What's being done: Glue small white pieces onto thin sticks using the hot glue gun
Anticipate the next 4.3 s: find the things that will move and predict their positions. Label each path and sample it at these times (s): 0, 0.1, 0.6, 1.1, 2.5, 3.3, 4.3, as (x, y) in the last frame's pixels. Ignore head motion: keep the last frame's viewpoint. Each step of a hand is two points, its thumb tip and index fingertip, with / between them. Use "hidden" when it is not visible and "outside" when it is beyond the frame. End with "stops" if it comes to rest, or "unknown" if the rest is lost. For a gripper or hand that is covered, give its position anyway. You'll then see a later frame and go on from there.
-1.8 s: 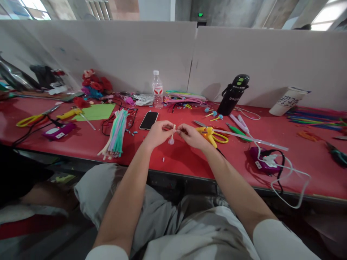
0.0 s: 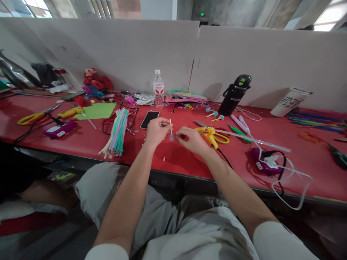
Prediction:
right hand: (178, 138)/(175, 140) (178, 138)/(174, 141) (178, 133)/(180, 134) (177, 136)/(184, 133) (176, 134)/(178, 132) (178, 136)/(183, 131) (179, 129)/(181, 131)

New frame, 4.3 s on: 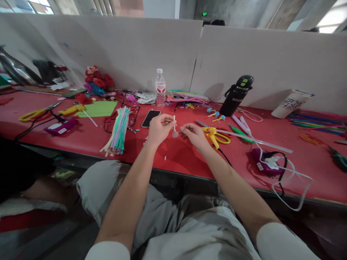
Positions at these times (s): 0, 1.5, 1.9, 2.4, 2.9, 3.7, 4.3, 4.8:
thin cream stick with pale pink flower head: (175, 130) (172, 132) (172, 132) (172, 132) (172, 131) (163, 123) (159, 124) (156, 121)
yellow hot glue gun: (211, 134) (194, 136) (193, 137) (193, 136) (193, 136) (201, 133) (208, 134) (208, 134)
left hand: (176, 123)/(174, 121) (172, 125)/(173, 120) (172, 125)/(173, 120) (172, 125)/(173, 120) (172, 125)/(173, 119) (162, 116)/(161, 111) (159, 115)/(158, 111) (156, 112)/(153, 107)
right hand: (180, 128)/(182, 131) (189, 141)/(190, 145) (188, 141)/(192, 148) (188, 142)/(193, 150) (188, 142)/(194, 150) (195, 137)/(194, 134) (210, 148)/(216, 153) (158, 134)/(160, 138)

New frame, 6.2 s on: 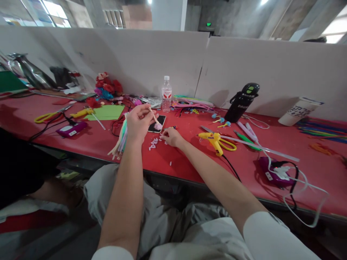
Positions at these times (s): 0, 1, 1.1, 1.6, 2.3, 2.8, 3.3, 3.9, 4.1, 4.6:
thin cream stick with pale pink flower head: (156, 121) (180, 140) (180, 140) (180, 142) (176, 133) (177, 133) (175, 132) (178, 133) stops
small pinkish-white piece: (160, 137) (182, 132) (182, 132) (182, 132) (184, 132) (180, 134) (178, 137) hidden hidden hidden
left hand: (155, 111)/(152, 107) (183, 131)/(181, 128) (183, 131)/(181, 128) (184, 133)/(183, 130) (178, 124)/(174, 120) (178, 123)/(174, 119) (178, 123)/(174, 119) (179, 123)/(176, 118) (180, 124)/(178, 119) (182, 125)/(180, 121)
right hand: (161, 137)/(162, 140) (184, 132)/(183, 135) (184, 131)/(183, 135) (184, 131)/(184, 135) (188, 132)/(187, 134) (184, 135)/(182, 137) (183, 139)/(178, 139) (183, 136)/(185, 136) (183, 139)/(187, 138) (182, 139)/(188, 137)

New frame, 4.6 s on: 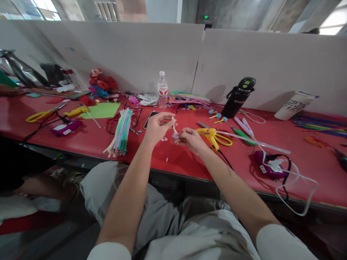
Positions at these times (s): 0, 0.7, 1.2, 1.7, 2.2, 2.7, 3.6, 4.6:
thin cream stick with pale pink flower head: (175, 131) (175, 131) (164, 126) (166, 126) (160, 120) (163, 120) (173, 131) (174, 130)
yellow hot glue gun: (211, 135) (211, 135) (211, 135) (211, 135) (211, 135) (211, 135) (198, 136) (196, 136)
left hand: (176, 121)/(175, 117) (177, 122)/(175, 118) (164, 116)/(161, 112) (163, 118)/(160, 116) (157, 113)/(156, 112) (160, 113)/(159, 112) (173, 122)/(172, 118) (175, 121)/(173, 118)
right hand: (178, 135)/(184, 133) (178, 135)/(186, 134) (175, 134)/(180, 143) (174, 135)/(179, 143) (175, 138)/(178, 143) (208, 151)/(212, 157) (192, 140)/(192, 144) (190, 141)/(190, 144)

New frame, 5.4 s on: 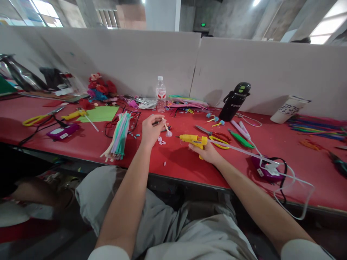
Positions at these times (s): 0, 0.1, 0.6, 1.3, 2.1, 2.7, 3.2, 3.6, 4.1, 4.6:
thin cream stick with pale pink flower head: (168, 131) (162, 127) (160, 126) (160, 129) (175, 141) (178, 143) (174, 138) (170, 135) stops
yellow hot glue gun: (196, 141) (202, 135) (208, 136) stops
small pinkish-white piece: hidden hidden hidden (164, 143) (177, 131) (179, 131) (178, 131) (175, 136) (174, 137) (172, 139)
left hand: (166, 121)/(164, 118) (161, 117)/(158, 115) (158, 115)/(155, 113) (159, 118)/(157, 115) (178, 132)/(178, 130) (182, 133)/(180, 131) (176, 128)/(174, 126) (170, 124)/(168, 122) stops
right hand: (191, 144)/(188, 144) (196, 139)/(194, 135) (207, 144)/(218, 148) (164, 143)/(165, 144) (179, 131)/(179, 132) (181, 131)/(181, 134) (181, 132)/(182, 134) (178, 137)/(177, 138) (177, 138)/(175, 139) (175, 141)/(173, 142)

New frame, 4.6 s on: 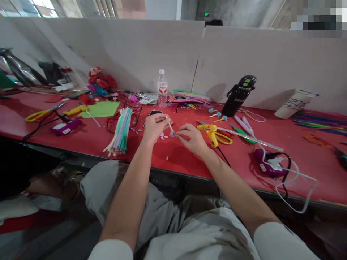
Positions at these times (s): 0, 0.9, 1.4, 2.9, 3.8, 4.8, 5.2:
yellow hot glue gun: (210, 131) (210, 131) (210, 131) hidden (192, 135) stops
left hand: (172, 119)/(169, 117) (177, 119)/(176, 116) (178, 121)/(178, 119) (173, 121)/(172, 118) (173, 125)/(173, 123) (175, 124)/(174, 121) (176, 123)/(175, 121)
right hand: (177, 136)/(175, 137) (179, 134)/(186, 131) (180, 133)/(187, 132) unknown

